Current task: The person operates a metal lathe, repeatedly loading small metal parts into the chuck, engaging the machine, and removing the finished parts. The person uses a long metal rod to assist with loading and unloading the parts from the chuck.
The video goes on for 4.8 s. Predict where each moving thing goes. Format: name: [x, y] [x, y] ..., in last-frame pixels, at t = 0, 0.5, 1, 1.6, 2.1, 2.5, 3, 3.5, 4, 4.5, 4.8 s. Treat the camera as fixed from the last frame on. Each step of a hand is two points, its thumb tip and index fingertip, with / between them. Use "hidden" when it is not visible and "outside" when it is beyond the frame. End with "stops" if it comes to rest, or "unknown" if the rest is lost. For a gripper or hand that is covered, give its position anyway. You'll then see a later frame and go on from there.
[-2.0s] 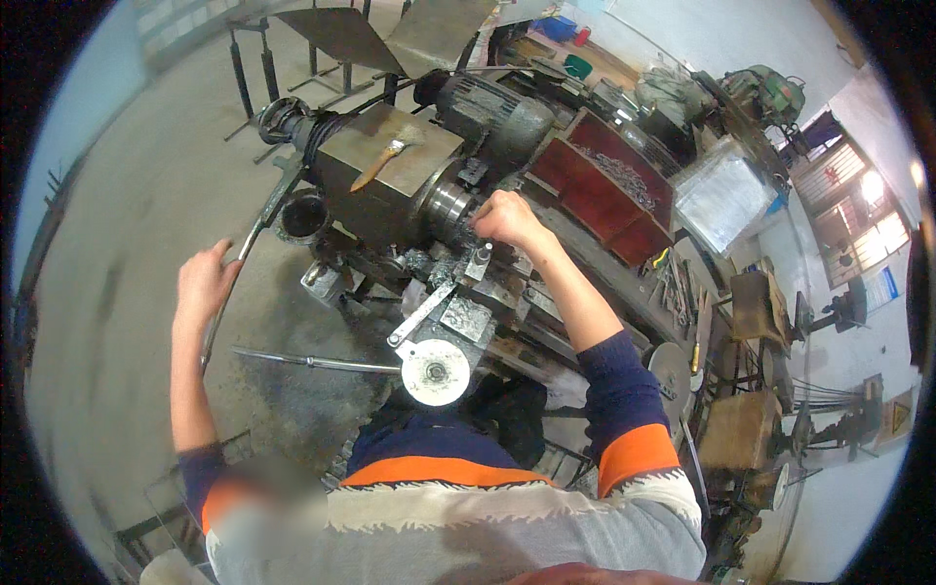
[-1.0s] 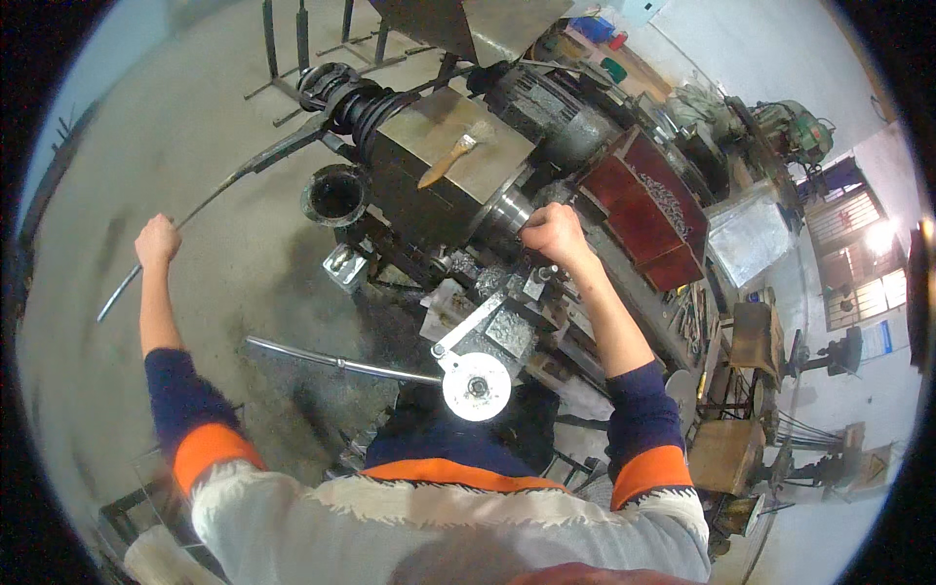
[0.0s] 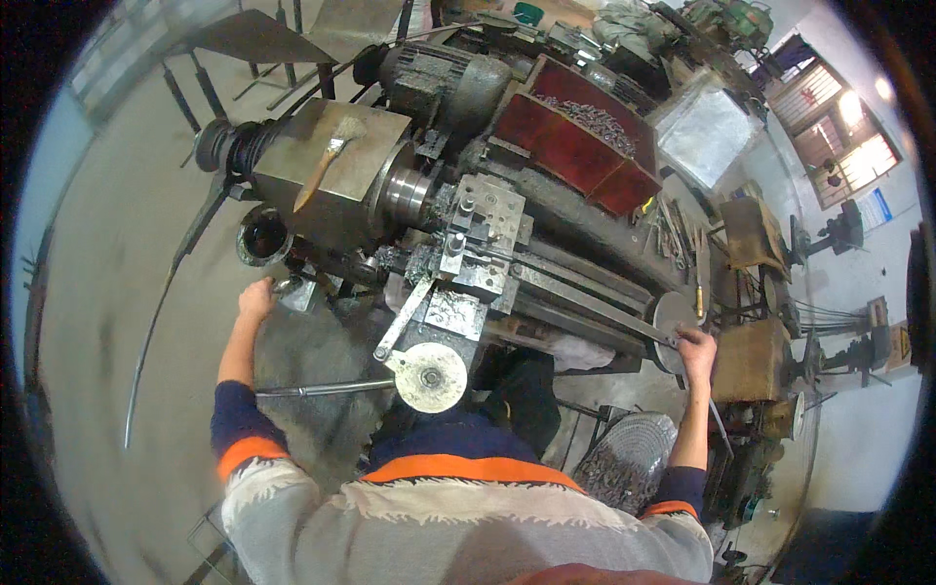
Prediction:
steel feed lever with pale disc: [351, 386] [347, 387] [348, 382] [347, 380] [358, 353] [367, 338] [364, 336] stops
steel feed lever with dark disc: [706, 395] [694, 378] [677, 393] [679, 389] [691, 384] [680, 393] [692, 384] stops
lathe tool slide: [478, 249] [475, 249] [476, 247] [476, 245] [478, 232] [486, 224] [477, 224] stops
left hand: [273, 297]/[271, 286] [237, 369]/[238, 367] [227, 352]/[228, 347] [222, 344]/[222, 340] [253, 285]/[253, 292] [275, 257]/[263, 258] [270, 258]/[262, 259] [243, 270]/[247, 270] [299, 287]/[288, 293] [270, 304]/[265, 297] [149, 292]/[139, 286]
right hand: [681, 342]/[682, 330] [694, 405]/[700, 398] [669, 427]/[671, 426] [668, 421]/[676, 422] [687, 405]/[692, 409] [674, 425]/[676, 434] [694, 400]/[700, 401] [677, 402]/[702, 394] [648, 412]/[654, 403] [630, 294]/[632, 268] [438, 224]/[435, 206]

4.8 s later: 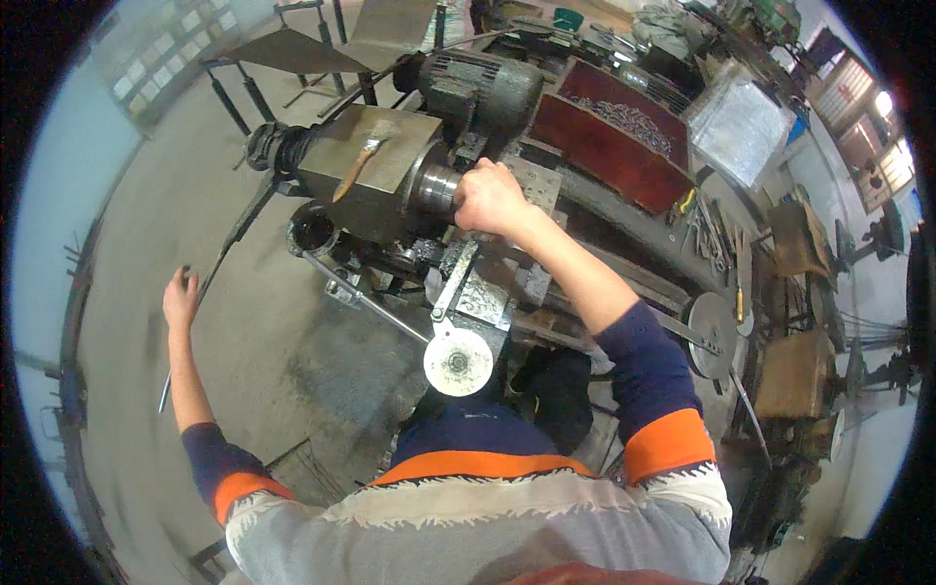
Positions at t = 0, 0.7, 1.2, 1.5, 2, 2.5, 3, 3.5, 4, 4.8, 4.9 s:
small metal sleeve: [459, 196] [484, 230] [558, 313] [548, 308] [548, 301] [652, 120] hidden hidden hidden hidden hidden
small metal sleeve: hidden hidden hidden hidden hidden hidden hidden hidden [631, 457] [660, 414] [658, 381]
left hand: [201, 276]/[192, 270] [307, 291]/[299, 272] [543, 324]/[557, 307] [535, 315]/[547, 303] [527, 310]/[534, 295] [434, 295]/[434, 276] [390, 291]/[393, 276] [379, 283]/[384, 268] [383, 285]/[387, 271] [412, 280]/[413, 269] [445, 275]/[446, 262]
right hand: [472, 216]/[470, 200] [518, 272]/[491, 241] [578, 367]/[553, 329] [563, 353]/[543, 324] [574, 348]/[546, 318] [646, 155]/[648, 127] [698, 378]/[704, 368] [654, 470]/[652, 472] [629, 465]/[631, 458] [649, 436]/[660, 417] [645, 415]/[652, 389]

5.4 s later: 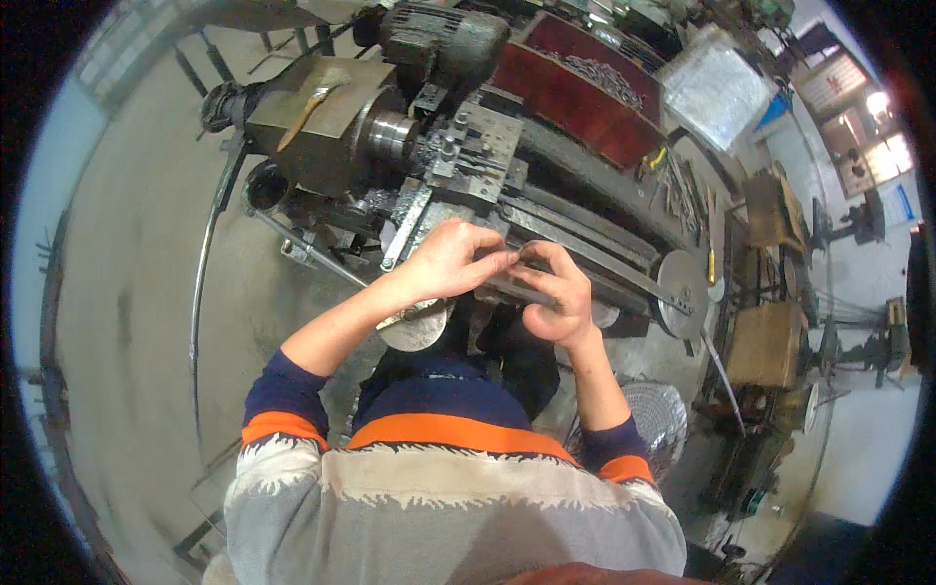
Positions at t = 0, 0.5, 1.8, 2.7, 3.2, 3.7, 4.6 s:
long curved steel collet lever: [200, 278] [200, 278] [190, 270] [166, 253] stops
steel feed lever with dark disc: [714, 354] [714, 354] [714, 354] [714, 354] [714, 356] [693, 363] [685, 370]
small metal sleeve: [513, 257] [473, 235] [435, 150] [426, 145] stops
left hand: [512, 257]/[495, 258] [470, 239]/[468, 236] [184, 317]/[177, 313] [294, 247]/[288, 244] [269, 247]/[264, 242] [275, 204]/[276, 212] [285, 205]/[280, 209]
right hand: [528, 306]/[515, 267] [498, 271]/[481, 248] [445, 159]/[441, 149] [630, 251]/[624, 222] [714, 373]/[722, 364] [688, 392]/[696, 389] [675, 404]/[684, 402]

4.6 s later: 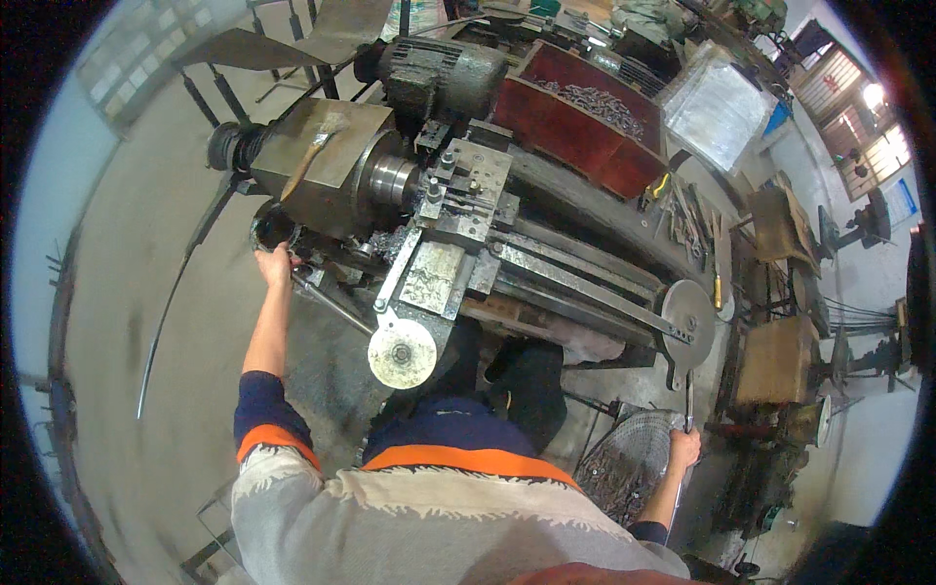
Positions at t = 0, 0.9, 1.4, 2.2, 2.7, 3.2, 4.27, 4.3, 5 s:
steel feed lever with pale disc: [345, 314] [323, 362] [326, 356] stops
steel feed lever with dark disc: [689, 398] [693, 394] [693, 395] [716, 388] [715, 383] [715, 383] [715, 383] [715, 383] hidden
lathe tool slide: [464, 199] [452, 221] [457, 221] [458, 219] [449, 217] stops
small metal sleeve: [418, 186] [418, 186] [418, 186] [418, 186] [418, 186] [418, 186] [361, 208] [374, 205] [403, 227]
left hand: [284, 243]/[279, 246] [234, 352]/[231, 355] [235, 343]/[232, 346] [256, 306]/[249, 301] [307, 282]/[302, 284] [282, 289]/[278, 279] [334, 209]/[357, 226] [364, 202]/[390, 222] [330, 247]/[333, 243]
right hand: [680, 432]/[689, 429] [688, 431]/[693, 437] [687, 432]/[691, 440] [708, 407]/[729, 397] [661, 410]/[669, 402] [590, 234]/[586, 205] [395, 247]/[372, 218] [396, 249]/[373, 219] [416, 228]/[401, 219]

